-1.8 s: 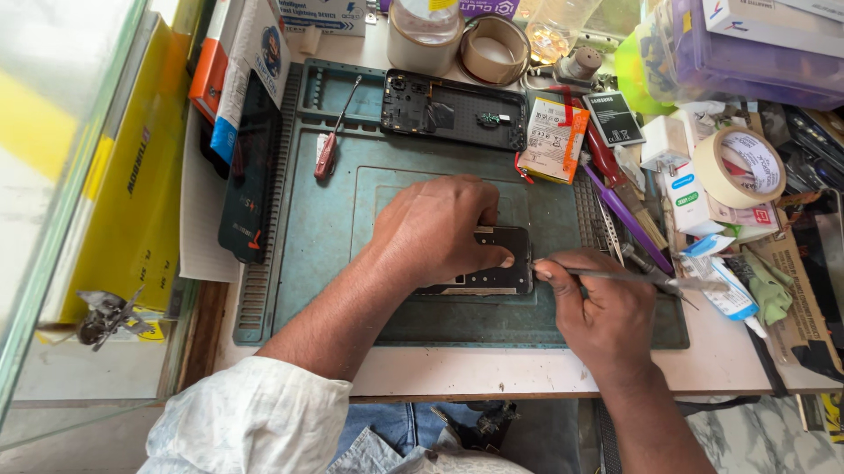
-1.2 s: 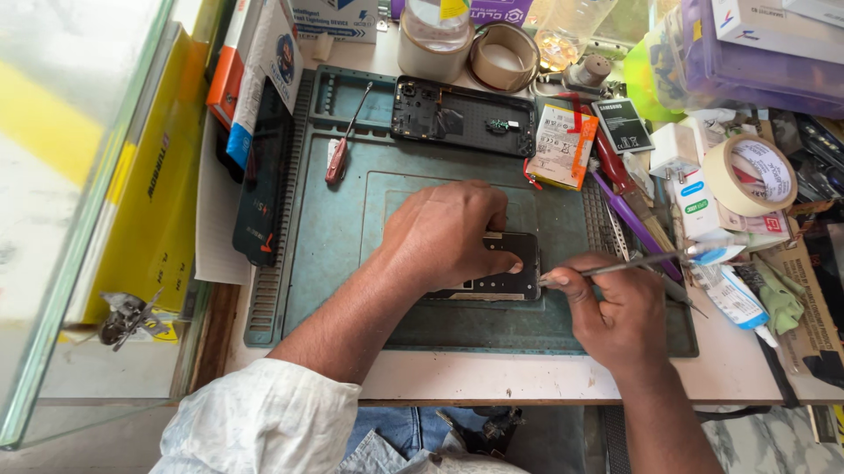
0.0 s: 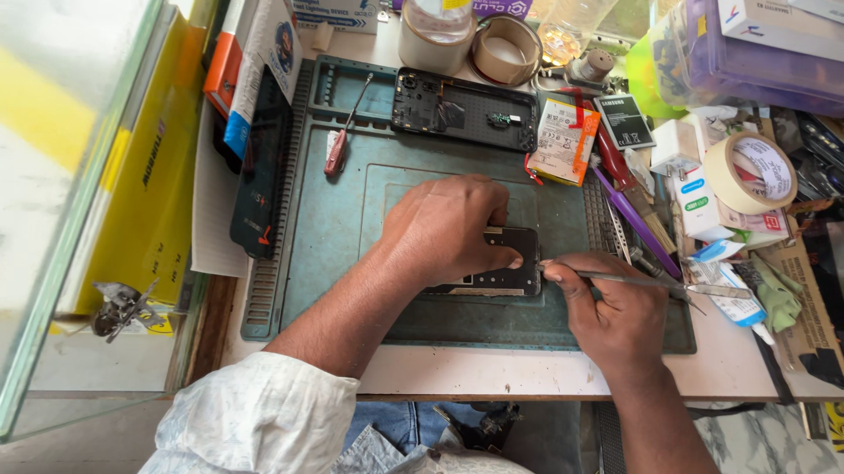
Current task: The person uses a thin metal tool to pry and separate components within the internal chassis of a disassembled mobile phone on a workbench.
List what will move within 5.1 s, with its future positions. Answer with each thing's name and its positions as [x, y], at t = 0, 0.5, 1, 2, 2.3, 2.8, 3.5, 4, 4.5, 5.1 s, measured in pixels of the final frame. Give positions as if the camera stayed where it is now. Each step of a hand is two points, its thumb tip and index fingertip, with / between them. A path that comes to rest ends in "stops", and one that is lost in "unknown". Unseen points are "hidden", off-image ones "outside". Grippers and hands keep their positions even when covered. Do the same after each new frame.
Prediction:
thin metal pry tool: [642, 280] [637, 262] [637, 268] [633, 266] [627, 275] [642, 252] [637, 249] [641, 258] [632, 268] [634, 273]
right hand: [555, 266]/[558, 267] [551, 268]/[561, 277] [551, 268]/[563, 277] [556, 283]/[554, 284] [549, 291]/[545, 287] [563, 279]/[557, 284] [557, 282]/[552, 284] [553, 285]/[552, 286] [539, 287]/[538, 287] [547, 286]/[544, 287]

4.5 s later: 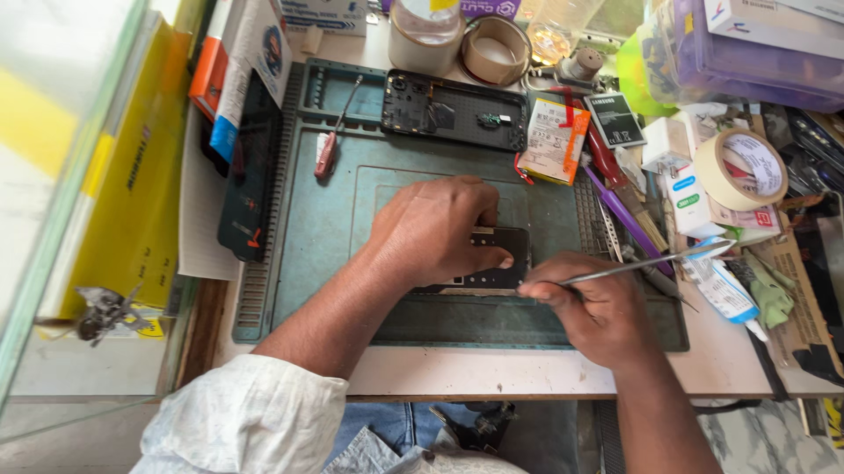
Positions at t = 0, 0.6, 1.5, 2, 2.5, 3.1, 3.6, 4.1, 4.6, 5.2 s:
thin metal pry tool: [622, 269] [625, 273] [642, 301] [636, 310] [612, 333] [578, 331] [579, 336] stops
black and silver perforated phone chassis: [462, 261] [465, 262] [465, 261] [465, 268] [462, 284] [453, 286] stops
left hand: [502, 265]/[474, 226] [504, 268]/[477, 228] [503, 267]/[476, 228] [503, 279]/[472, 241] [486, 321]/[470, 252] [478, 328]/[468, 243] stops
right hand: [531, 288]/[530, 289] [539, 287]/[537, 288] [558, 287]/[557, 282] [567, 270]/[570, 250] [542, 281]/[547, 266] [526, 278]/[535, 269] stops

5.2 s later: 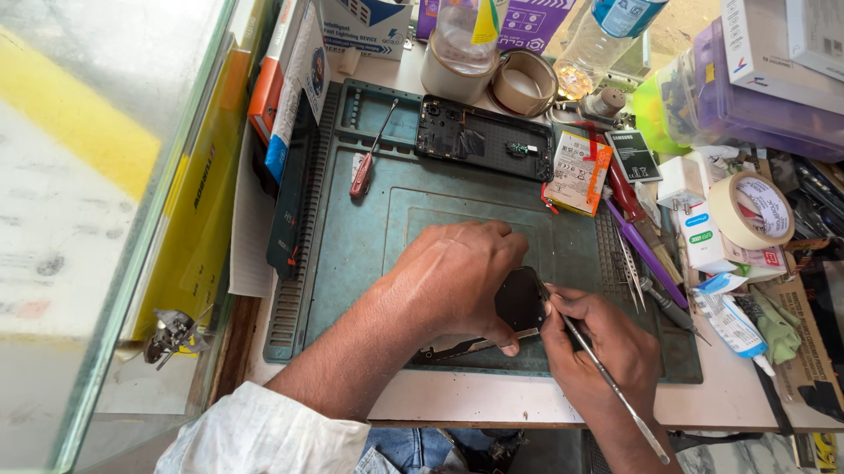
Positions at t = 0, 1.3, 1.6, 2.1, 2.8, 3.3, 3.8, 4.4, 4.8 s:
thin metal pry tool: [601, 370] [610, 351] [618, 346] [623, 352] [631, 349] [616, 366] [617, 365] [636, 361] [638, 366]
black and silver perforated phone chassis: [480, 315] [480, 317] [483, 319] [483, 321] [483, 320] [480, 313] [481, 313] [488, 325] [494, 326]
left hand: [504, 357]/[499, 270] [505, 357]/[501, 273] [506, 360]/[503, 278] [506, 360]/[504, 278] [507, 368]/[503, 277] [537, 278]/[536, 268] [543, 275]/[538, 258] [519, 299]/[515, 286] [467, 327]/[448, 321]
right hand: [547, 310]/[560, 304] [550, 299]/[559, 293] [557, 299]/[562, 295] [552, 299]/[562, 300] [563, 299]/[565, 294] [555, 307]/[565, 299] [555, 308]/[564, 298] [573, 305]/[577, 298] [575, 313]/[579, 301]

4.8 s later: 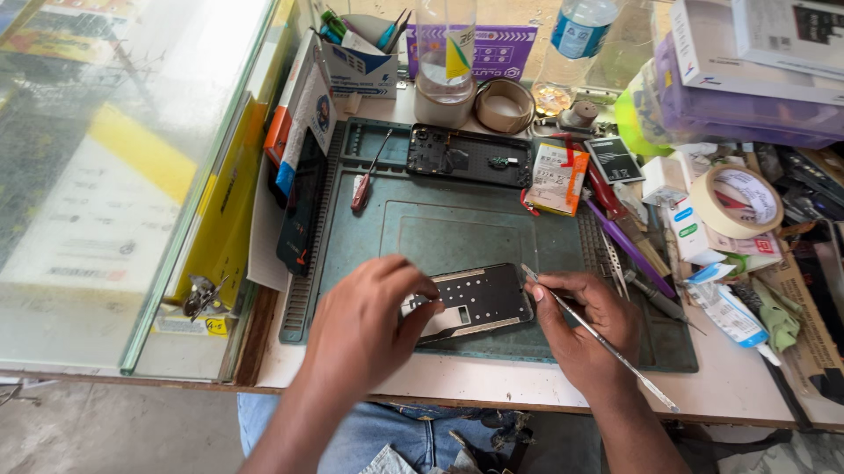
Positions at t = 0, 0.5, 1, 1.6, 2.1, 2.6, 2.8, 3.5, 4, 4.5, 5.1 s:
thin metal pry tool: [596, 334] [541, 337] [515, 329] [478, 322] [486, 322] [480, 321] [487, 322] [495, 302] [493, 301] [492, 309] [487, 301]
left hand: [440, 303]/[426, 301] [472, 411]/[462, 313] [475, 411]/[452, 323] [465, 410]/[451, 335] [468, 407]/[452, 336] [470, 409]/[451, 336] [469, 402]/[452, 336] [465, 403]/[450, 336] [469, 412]/[454, 337] [467, 409]/[451, 337] [472, 406]/[450, 337]
right hand: [539, 292]/[542, 281] [484, 305]/[484, 286] [456, 312]/[452, 294] [426, 294]/[431, 285] [424, 298]/[428, 291] [421, 303]/[425, 294] [422, 300]/[432, 292] [434, 290]/[435, 282] [429, 287]/[431, 281] [422, 287]/[431, 283] [420, 290]/[423, 287]

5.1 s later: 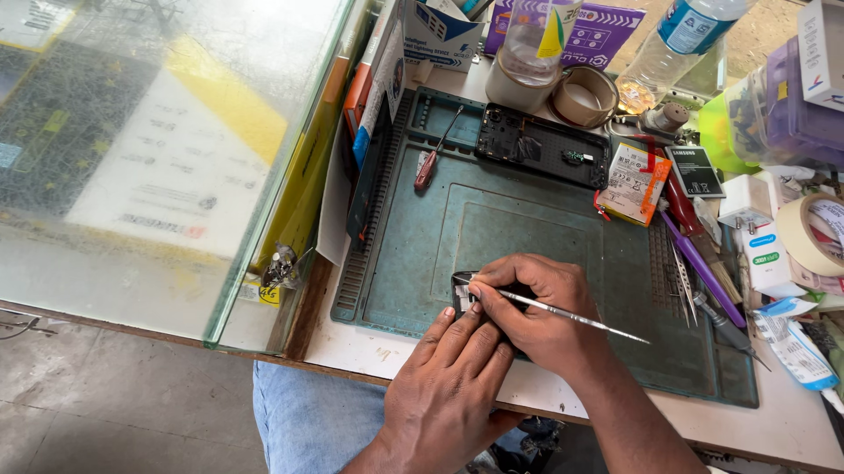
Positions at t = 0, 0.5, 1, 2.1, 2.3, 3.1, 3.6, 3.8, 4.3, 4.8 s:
thin metal pry tool: [555, 311] [554, 308] [555, 327] [549, 310] [548, 310] [547, 306] [575, 314] [556, 309] [548, 322] [557, 320]
left hand: [518, 417]/[504, 342] [516, 419]/[504, 341] [515, 420]/[503, 344] [516, 421]/[504, 343] [517, 419]/[505, 341] [520, 414]/[508, 336] [462, 342]/[432, 294] stops
right hand: [481, 288]/[483, 285] [480, 301]/[485, 293] [480, 290]/[493, 286] [478, 294]/[483, 287] [476, 292]/[482, 285] [477, 305]/[483, 298] [492, 293]/[491, 281] [481, 303]/[482, 292] [473, 326]/[475, 320] [480, 317]/[478, 307]

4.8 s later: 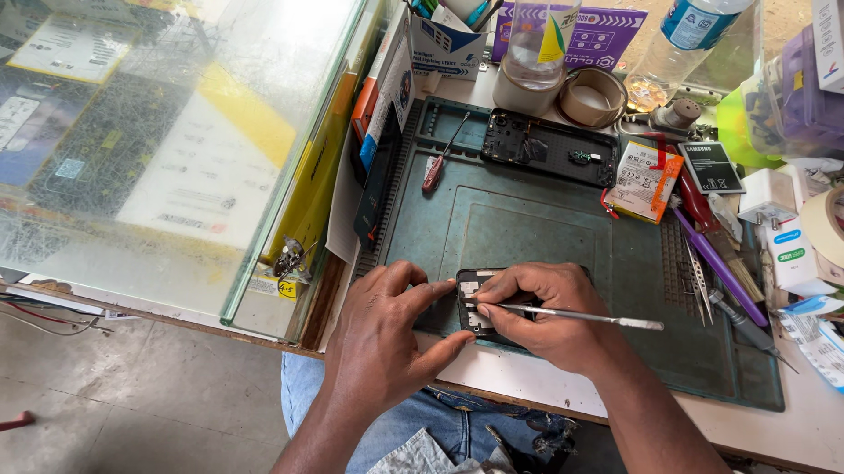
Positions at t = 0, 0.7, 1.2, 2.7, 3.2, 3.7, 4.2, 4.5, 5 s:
thin metal pry tool: [562, 312] [560, 312] [570, 316] [619, 333] [614, 332] [618, 331] [583, 329] [671, 340] [735, 354]
black and silver perforated phone chassis: [526, 302] [528, 301] [532, 302] [549, 294] stops
left hand: [468, 337]/[445, 286] [470, 342]/[457, 266] [473, 341]/[459, 268] [474, 300]/[484, 242] [473, 302]/[483, 241] [474, 303]/[484, 243] [473, 301]/[485, 242] [473, 301]/[487, 241] [475, 301]/[490, 235]
right hand: [487, 310]/[486, 300] [480, 312]/[483, 303] [497, 302]/[501, 295] [537, 332]/[536, 319] [533, 328]/[531, 318] [536, 327]/[536, 317] [508, 329]/[505, 314] [577, 341]/[573, 324] [638, 333]/[630, 323]

